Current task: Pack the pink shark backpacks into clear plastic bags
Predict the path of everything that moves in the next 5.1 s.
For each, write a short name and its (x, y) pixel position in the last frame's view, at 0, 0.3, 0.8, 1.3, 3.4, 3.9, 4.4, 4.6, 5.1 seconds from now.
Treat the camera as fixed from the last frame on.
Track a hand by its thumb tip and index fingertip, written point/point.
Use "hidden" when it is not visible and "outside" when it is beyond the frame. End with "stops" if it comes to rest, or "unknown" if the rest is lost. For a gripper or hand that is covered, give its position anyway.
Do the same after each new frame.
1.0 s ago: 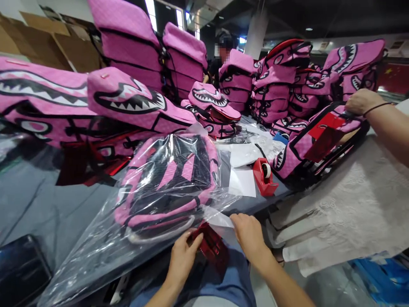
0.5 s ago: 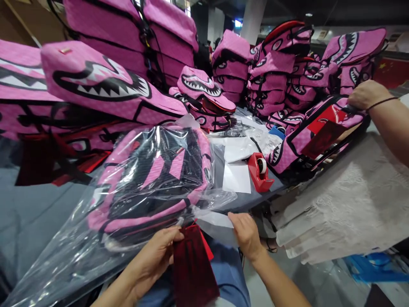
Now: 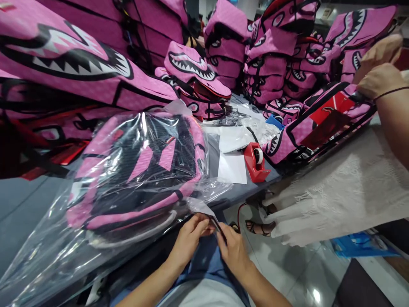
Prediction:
pink backpack in clear plastic bag: (133, 177) (133, 177) (133, 177) (145, 172) (155, 183) (166, 185) (159, 187) (153, 188) (154, 180)
small translucent tag sleeve: (203, 210) (209, 232) (212, 260) hidden hidden hidden hidden hidden hidden
left hand: (208, 221)/(209, 225) (213, 228)/(220, 227) (212, 244)/(222, 242) (208, 181)/(215, 173) unknown
right hand: (218, 237)/(215, 222) (221, 238)/(215, 231) (232, 243)/(233, 227) (236, 157)/(228, 159) (247, 216)/(250, 217) (241, 204)/(242, 207) (238, 197)/(241, 196) (246, 203)/(247, 195) (248, 189)/(246, 195)

